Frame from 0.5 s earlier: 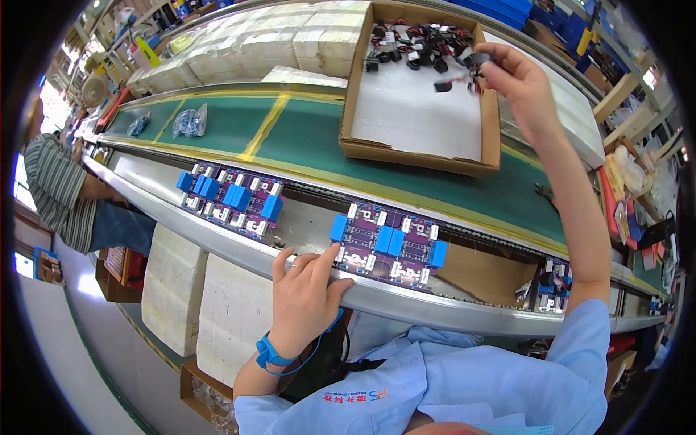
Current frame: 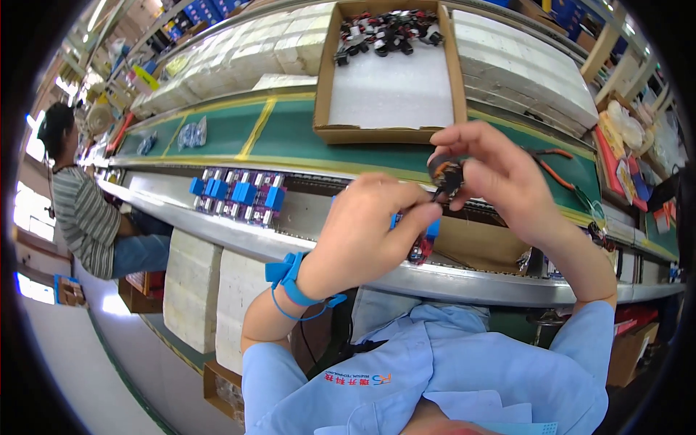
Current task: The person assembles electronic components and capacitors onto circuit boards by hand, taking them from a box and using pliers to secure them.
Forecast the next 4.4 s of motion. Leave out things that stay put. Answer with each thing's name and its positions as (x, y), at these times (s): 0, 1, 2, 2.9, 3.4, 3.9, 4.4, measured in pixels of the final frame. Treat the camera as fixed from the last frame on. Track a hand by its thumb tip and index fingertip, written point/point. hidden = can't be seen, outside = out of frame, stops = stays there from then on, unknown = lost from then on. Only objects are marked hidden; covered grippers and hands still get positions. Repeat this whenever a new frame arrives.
black ring component with red and black wires: (447, 175) (443, 191) (388, 226) (410, 222) (448, 231) (483, 238) (514, 245)
left hand: (428, 210)/(421, 202) (444, 201)/(454, 174) (438, 228)/(462, 216) (454, 234)/(471, 222) (463, 240)/(476, 229) (496, 241)/(506, 223) (467, 200)/(481, 180)
right hand: (465, 181)/(438, 153) (477, 203)/(468, 175) (474, 235)/(482, 221) (492, 246)/(494, 228) (486, 236)/(494, 226) (517, 234)/(519, 218) (405, 29)/(380, 12)

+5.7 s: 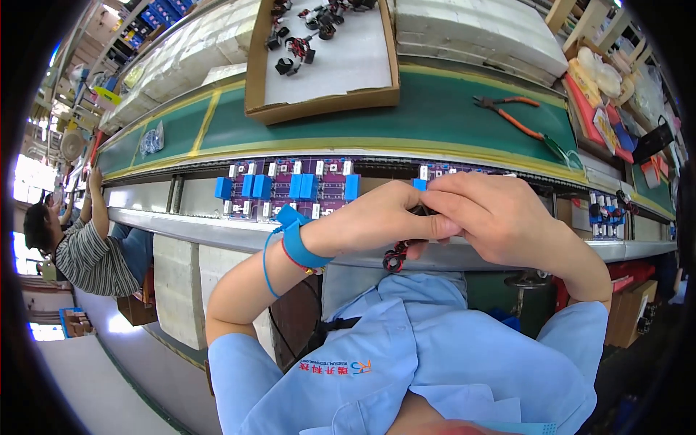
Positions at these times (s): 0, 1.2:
black ring component with red and black wires: (407, 237) (474, 186)
left hand: (455, 222)/(436, 236) (462, 191)/(482, 170)
right hand: (451, 224)/(435, 196) (554, 182)/(554, 165)

